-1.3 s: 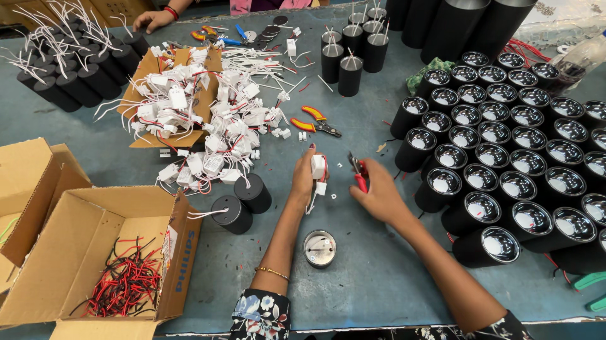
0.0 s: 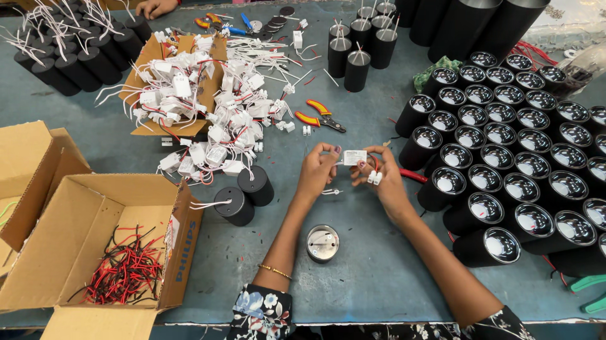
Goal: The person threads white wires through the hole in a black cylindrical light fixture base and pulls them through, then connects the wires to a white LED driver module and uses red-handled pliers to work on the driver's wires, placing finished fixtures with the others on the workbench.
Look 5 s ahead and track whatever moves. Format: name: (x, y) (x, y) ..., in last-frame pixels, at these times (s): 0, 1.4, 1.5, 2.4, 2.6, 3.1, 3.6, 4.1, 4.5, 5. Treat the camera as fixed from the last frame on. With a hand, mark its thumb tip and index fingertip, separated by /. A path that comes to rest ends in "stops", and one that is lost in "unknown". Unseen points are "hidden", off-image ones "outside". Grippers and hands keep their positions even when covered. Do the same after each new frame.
white LED driver with wires and connector: (354, 158) (399, 251) (405, 254) (456, 295) (456, 301) (454, 305) (451, 307) (464, 311) (465, 292) (467, 276)
black cylindrical fixture with open silver end: (322, 244) (322, 244) (322, 244) (409, 308) (409, 310) (407, 307) (407, 302) (417, 294) stops
left hand: (335, 150)/(337, 155) (318, 166)/(324, 162) (317, 200)/(321, 184) outside/(429, 337) outside outside outside outside outside outside
right hand: (360, 164)/(362, 151) (384, 288)/(399, 277) (392, 291)/(404, 280) (473, 325)/(467, 302) (481, 326)/(464, 305) (473, 329)/(461, 312) (476, 330)/(462, 315) (485, 336)/(471, 322) (486, 320)/(472, 308) (487, 309)/(474, 296)

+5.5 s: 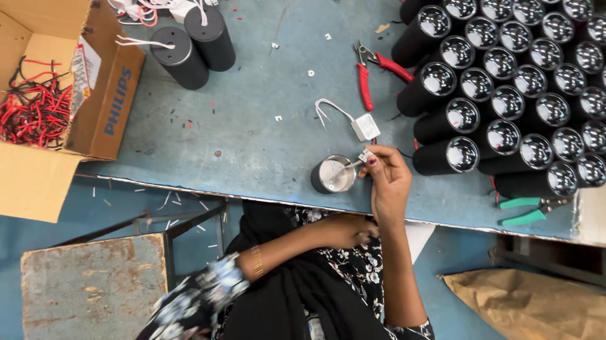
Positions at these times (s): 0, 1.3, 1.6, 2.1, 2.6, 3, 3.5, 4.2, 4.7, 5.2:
white LED driver with wires and connector: (365, 127) (379, 120) (383, 124) (379, 124) (379, 123) (397, 142) (388, 138) (383, 134) (373, 152) (372, 151)
left hand: (369, 241)/(378, 236) (372, 162)/(377, 147) (380, 159)/(385, 148) (375, 155)/(382, 143) (374, 148)/(378, 134) (376, 149)/(379, 139) (379, 167)/(379, 160) (380, 173)/(378, 165) (369, 167)/(373, 146) (373, 181)/(374, 176)
right hand: (372, 157)/(368, 149) (398, 149)/(389, 141) (409, 146)/(398, 144) (403, 149)/(395, 129) (391, 149)/(385, 138) (407, 143)/(393, 145) (406, 169)/(399, 156) (396, 176)/(391, 165) (403, 171)/(392, 166) (399, 182)/(391, 169)

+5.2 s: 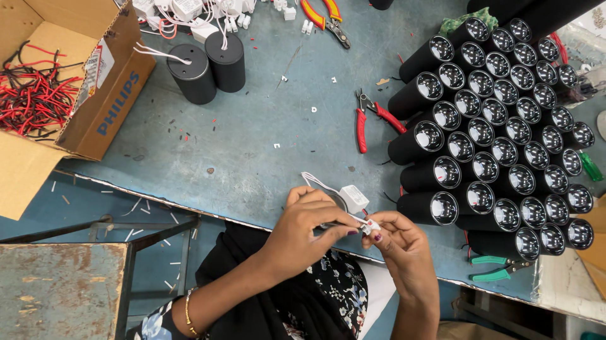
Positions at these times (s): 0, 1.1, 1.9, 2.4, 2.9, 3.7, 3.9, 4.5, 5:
white LED driver with wires and connector: (353, 198) (358, 199) (360, 221) (372, 239) (395, 250) (380, 236) (378, 234) (361, 228) (343, 217)
left hand: (350, 231)/(351, 227) (353, 244)/(350, 245) (334, 225)/(338, 219) (329, 221)/(332, 217) (334, 229)/(335, 204) (326, 216)/(331, 191) (330, 214)/(331, 189) (319, 206)/(315, 192) (317, 204)/(313, 189)
right hand: (375, 233)/(369, 219) (366, 246)/(366, 230) (364, 229)/(358, 203) (363, 253)/(359, 224) (394, 262)/(389, 236) (383, 249)/(382, 219) (380, 248)/(386, 219) (361, 243)/(375, 219) (346, 233)/(357, 212)

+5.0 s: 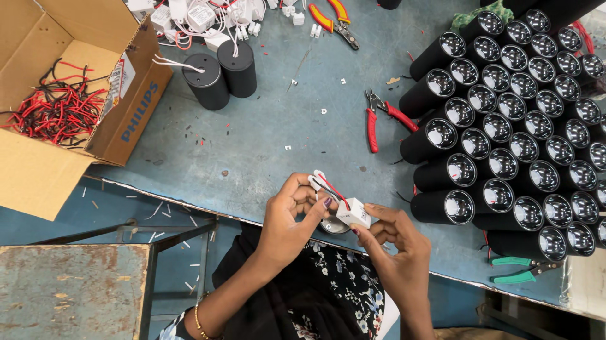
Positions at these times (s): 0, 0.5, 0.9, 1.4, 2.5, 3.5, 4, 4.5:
white LED driver with wires and connector: (353, 213) (343, 212) (338, 207) (336, 201) (339, 208) (330, 212) (336, 207) (337, 202)
left hand: (327, 201)/(323, 187) (320, 206)/(312, 187) (317, 209)/(311, 189) (318, 203)/(315, 187) (333, 209)/(335, 195) (325, 212)/(334, 201) (330, 206)/(334, 187) (328, 204)/(327, 180)
right hand: (356, 229)/(368, 209) (346, 228)/(358, 208) (339, 224)/(350, 210) (345, 217)/(351, 206) (358, 236)/(355, 220) (356, 233)/(341, 219) (360, 230)/(347, 218) (354, 226)/(345, 214)

